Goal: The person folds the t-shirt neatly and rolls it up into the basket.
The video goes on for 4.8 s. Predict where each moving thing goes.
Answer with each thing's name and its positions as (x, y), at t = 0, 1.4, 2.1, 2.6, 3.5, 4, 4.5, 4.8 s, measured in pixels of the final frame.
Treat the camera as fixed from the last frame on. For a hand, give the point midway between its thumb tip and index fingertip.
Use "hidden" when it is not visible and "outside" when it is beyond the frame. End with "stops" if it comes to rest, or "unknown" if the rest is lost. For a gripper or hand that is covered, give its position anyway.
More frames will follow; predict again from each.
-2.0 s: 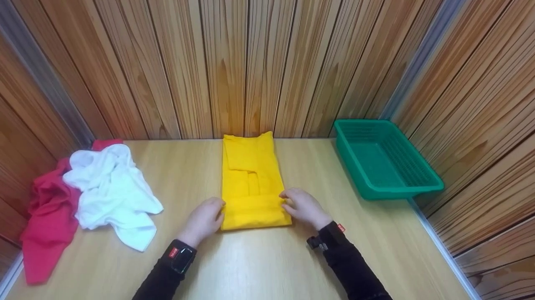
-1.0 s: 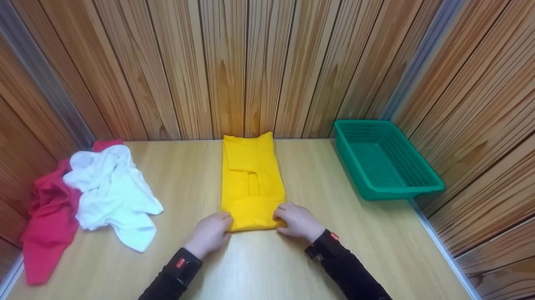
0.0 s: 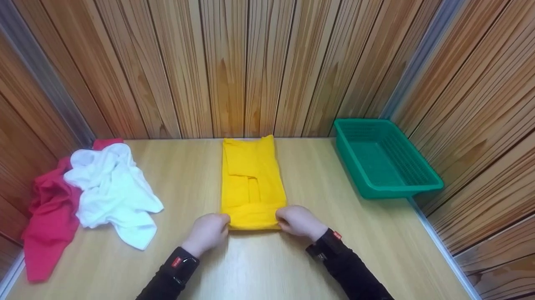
left hand: (229, 228) (231, 221) (239, 220) (238, 224) (234, 221) (234, 211) (237, 213) (237, 217)
right hand: (283, 224) (276, 215) (278, 221) (278, 221) (276, 215) (274, 210) (275, 221) (275, 219)

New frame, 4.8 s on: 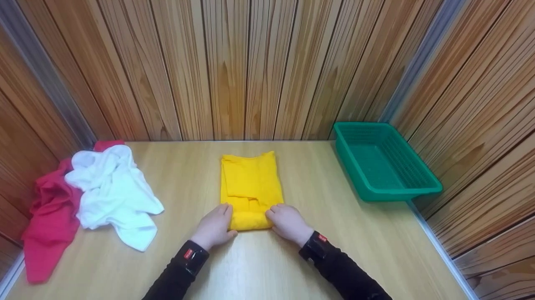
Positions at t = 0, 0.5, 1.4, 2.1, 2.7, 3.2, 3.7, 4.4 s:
left hand: (237, 219) (237, 227) (236, 218) (239, 206) (239, 215) (240, 222) (238, 223) (242, 212)

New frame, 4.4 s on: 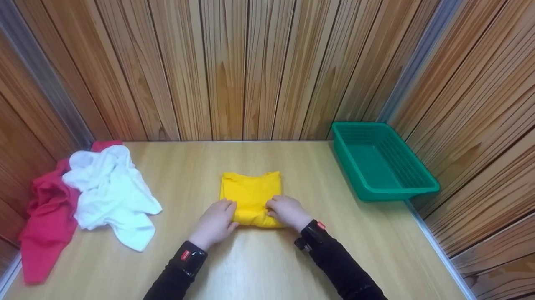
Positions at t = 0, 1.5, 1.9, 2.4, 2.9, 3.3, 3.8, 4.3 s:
yellow t-shirt: (251, 201) (248, 206) (249, 209) (249, 207) (249, 206) (249, 207) (250, 212) (251, 218)
left hand: (240, 212) (237, 225) (238, 226) (239, 213) (239, 216) (239, 218) (238, 227) (239, 235)
right hand: (271, 212) (273, 222) (272, 224) (271, 215) (271, 211) (270, 221) (270, 226) (272, 230)

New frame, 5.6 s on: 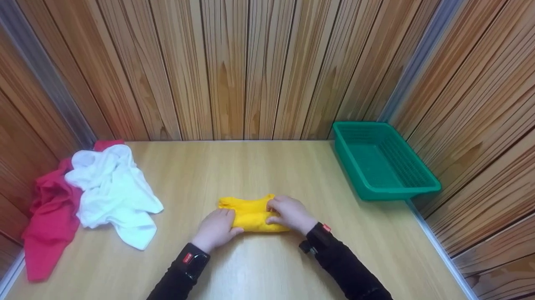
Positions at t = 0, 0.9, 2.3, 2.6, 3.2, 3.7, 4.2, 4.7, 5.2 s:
left hand: (243, 224) (242, 224) (241, 212) (242, 211) (242, 211) (243, 219) stops
right hand: (271, 218) (270, 222) (267, 208) (267, 206) (262, 215) (264, 222) (263, 217) (261, 217) (261, 222)

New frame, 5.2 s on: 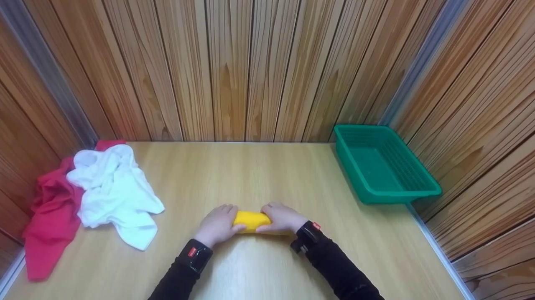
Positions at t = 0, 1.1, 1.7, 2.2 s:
yellow t-shirt: (252, 222) (257, 226) (286, 222) (323, 192)
left hand: (245, 217) (246, 218) (243, 227) (241, 226)
right hand: (262, 224) (266, 226) (296, 219) (336, 191)

